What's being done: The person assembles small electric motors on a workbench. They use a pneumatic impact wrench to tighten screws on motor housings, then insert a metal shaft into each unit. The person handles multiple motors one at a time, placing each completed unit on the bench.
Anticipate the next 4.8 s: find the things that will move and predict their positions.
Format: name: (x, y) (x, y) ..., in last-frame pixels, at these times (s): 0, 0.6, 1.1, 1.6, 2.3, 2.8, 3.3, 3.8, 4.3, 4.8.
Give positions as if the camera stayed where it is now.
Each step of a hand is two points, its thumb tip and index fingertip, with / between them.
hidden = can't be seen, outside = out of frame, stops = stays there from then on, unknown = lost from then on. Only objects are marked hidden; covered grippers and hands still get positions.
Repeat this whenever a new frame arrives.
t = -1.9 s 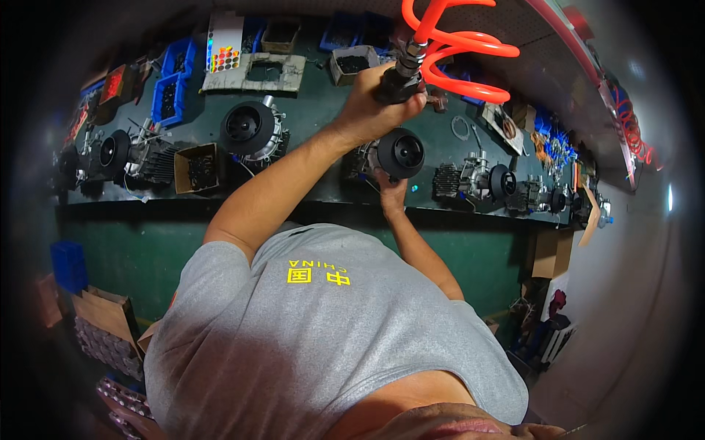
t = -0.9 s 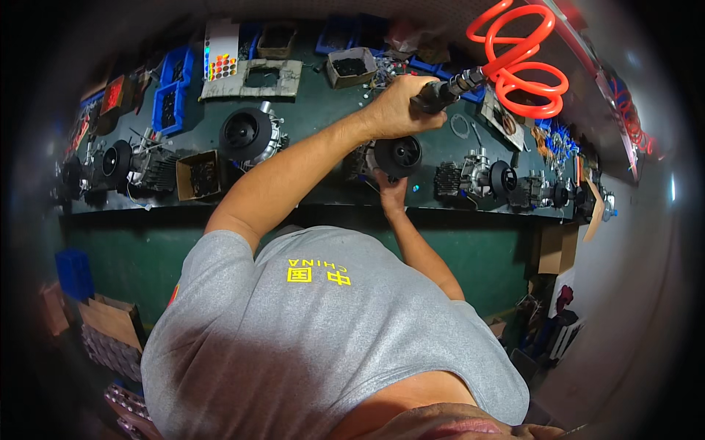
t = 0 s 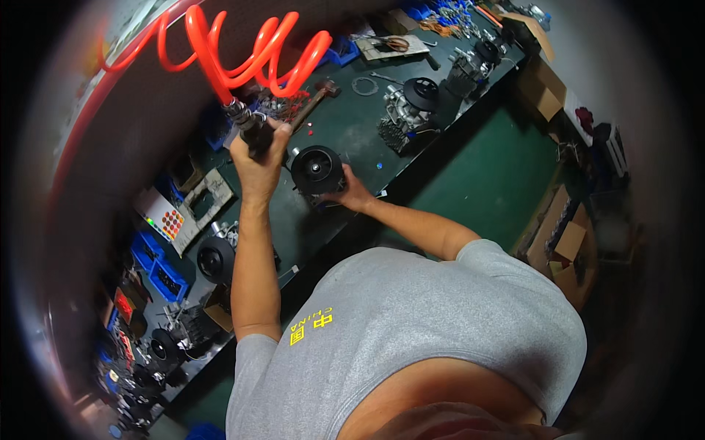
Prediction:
pneumatic driver with red coiled hose: (256, 132) (338, 82) (398, 88) (423, 79) (423, 79) (424, 82) (405, 45) (408, 44) (409, 49) (414, 48)
metal motor with black impeller: (317, 174) (347, 147) stops
left hand: (285, 127)/(280, 129) (349, 64)/(335, 58) (408, 75)/(396, 75) (441, 84)/(437, 74) (440, 82)/(436, 78) (429, 80)/(422, 75) (404, 37)/(399, 34) (409, 36)/(402, 32) (412, 43)/(404, 38) (418, 45)/(412, 39)
right hand: (322, 197)/(333, 165) (409, 147)/(414, 144) (402, 128)/(412, 106) (401, 129)/(410, 109) stops

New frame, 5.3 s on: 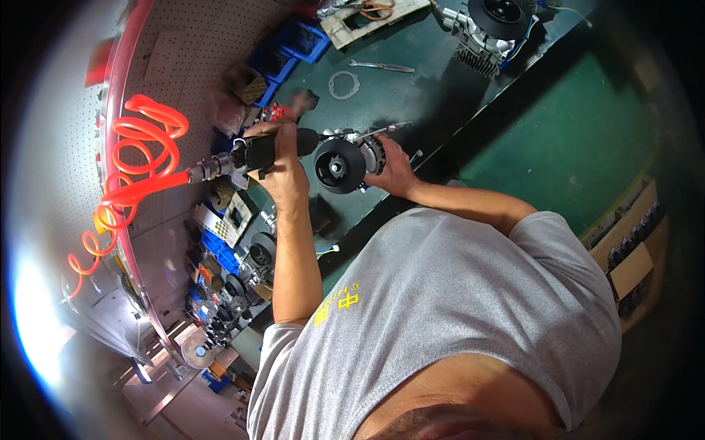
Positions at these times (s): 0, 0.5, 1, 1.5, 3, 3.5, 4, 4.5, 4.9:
pneumatic driver with red coiled hose: (268, 150) (273, 147) (256, 169) (309, 197) (323, 184) (242, 209) (234, 195) stops
metal motor with black impeller: (347, 163) (348, 164) (347, 168) (359, 169) (365, 171) (343, 192) (335, 176) (337, 173) (341, 168)
left hand: (286, 127)/(278, 125) (294, 123)/(287, 123) (275, 144)/(263, 136) (341, 180)/(323, 171) (358, 172)/(349, 165) (273, 215)/(261, 201) (245, 186)/(242, 182) stops
right hand: (363, 177)/(377, 134) (364, 176)/(377, 133) (364, 173)/(377, 132) (365, 173)/(378, 131) (367, 171)/(376, 130) (379, 162)/(381, 130) (387, 159)/(383, 133) (393, 153)/(384, 134) (398, 154)/(387, 133)

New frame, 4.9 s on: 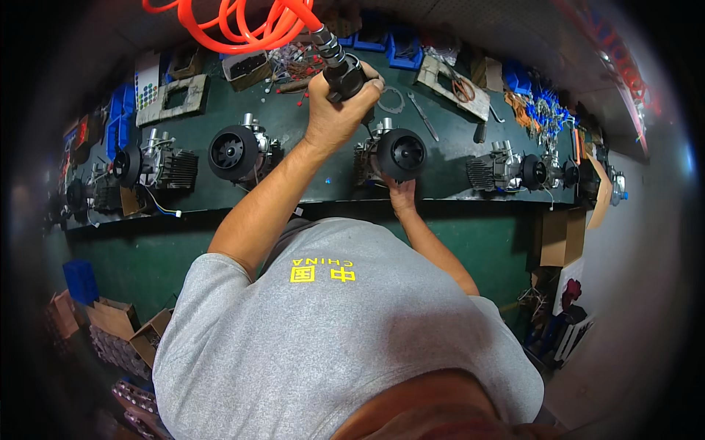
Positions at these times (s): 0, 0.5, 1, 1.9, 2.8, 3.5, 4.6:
pneumatic driver with red coiled hose: (346, 78) (413, 95) (420, 101) (393, 90) (538, 140) (538, 140) (552, 147)
metal motor with black impeller: (391, 155) (391, 158) (393, 161) (395, 157) (407, 156) stops
left hand: (381, 84)/(378, 83) (432, 118)/(430, 106) (436, 123)/(431, 111) (418, 91)/(417, 81) (547, 141)/(549, 135) (549, 144)/(549, 140) (555, 153)/(556, 149)
right hand: (380, 178)/(392, 159) (380, 174)/(395, 157) (375, 172)/(393, 153) (368, 173)/(394, 151) (501, 183)/(505, 182) (499, 177)/(501, 170) (486, 177)/(497, 169)

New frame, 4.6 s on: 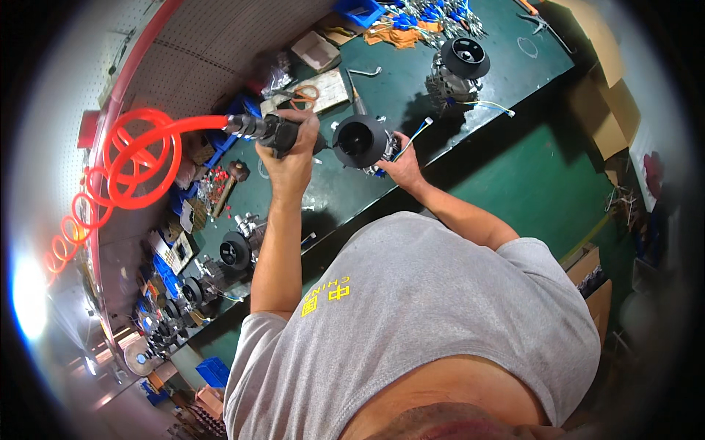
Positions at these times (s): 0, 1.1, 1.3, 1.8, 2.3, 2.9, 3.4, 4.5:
pneumatic driver with red coiled hose: (284, 134) (356, 124) (363, 123) (357, 114) (365, 117) (353, 122) (303, 174) (321, 173)
metal motor with black impeller: (365, 143) (376, 148) (378, 149) (379, 149) (381, 149) (370, 147) (362, 145) (364, 145)
left hand: (313, 119)/(304, 117) (386, 113)/(378, 101) (397, 115)/(387, 100) (394, 110)/(384, 101) (402, 114)/(391, 104) (389, 113)/(377, 97) (342, 164)/(325, 146) (354, 165)/(343, 151)

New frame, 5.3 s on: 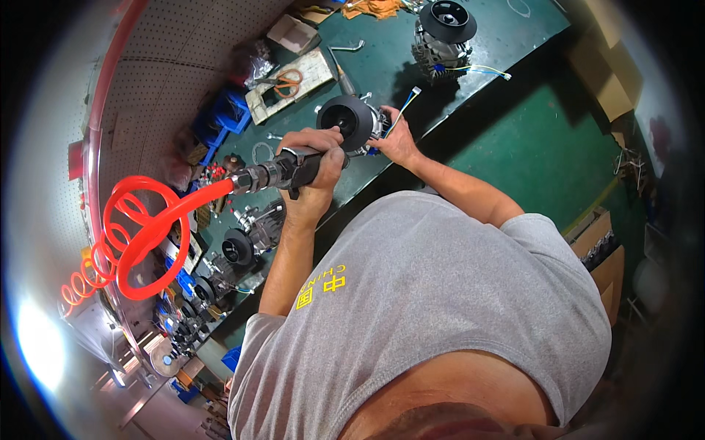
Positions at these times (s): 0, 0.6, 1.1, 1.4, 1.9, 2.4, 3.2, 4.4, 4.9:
pneumatic driver with red coiled hose: (302, 167) (302, 167) (220, 158) (224, 149) (232, 145) (236, 125) (294, 54) (253, 87) (207, 106)
metal motor with black impeller: (351, 123) (351, 122) (368, 117) (378, 119) (384, 113) (389, 113) (381, 115) (357, 121) (366, 118)
left hand: (341, 151)/(324, 142) (340, 151)/(323, 140) (241, 137)/(235, 133) (236, 127)/(233, 124) (241, 124)/(236, 121) (255, 106)/(249, 103) (318, 63)/(306, 59) (281, 71)/(279, 65) (228, 81)/(223, 76)
right hand: (364, 142)/(384, 108) (364, 141)/(383, 107) (382, 125)/(390, 98) (381, 134)/(385, 111) (384, 127)/(387, 110) (388, 125)/(392, 113) (379, 127)/(382, 109) (369, 135)/(383, 100) (375, 133)/(384, 102)

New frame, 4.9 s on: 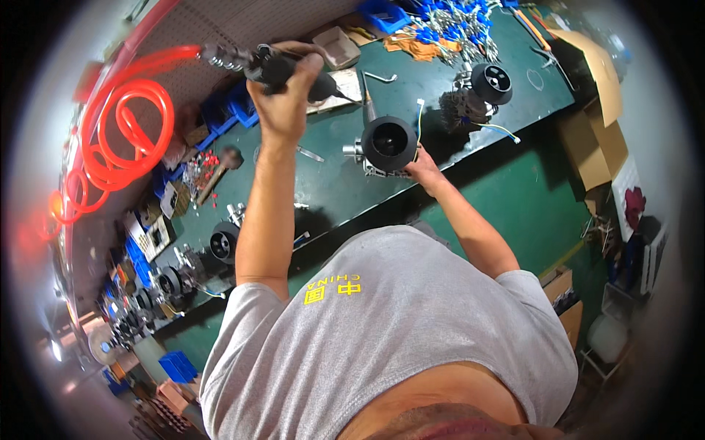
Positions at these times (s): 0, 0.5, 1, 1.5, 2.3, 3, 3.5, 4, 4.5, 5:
pneumatic driver with red coiled hose: (284, 73) (253, 130) (348, 179) (366, 169) (405, 162) (411, 159) (400, 156) (400, 155) (409, 154) (411, 155)
metal motor with black impeller: (387, 146) (387, 146) (381, 145) (376, 146) (372, 146) (370, 145) (372, 145) (370, 148) (362, 147) (360, 147)
left hand: (319, 58)/(315, 52) (274, 113)/(269, 105) (379, 169)/(365, 151) (394, 160)/(382, 142) (437, 159)/(429, 147) (438, 160)/(427, 145) (427, 154)/(416, 131) (427, 149)/(414, 133) stops
right hand: (394, 163)/(404, 137) (398, 158)/(405, 135) (397, 154)/(393, 133) stops

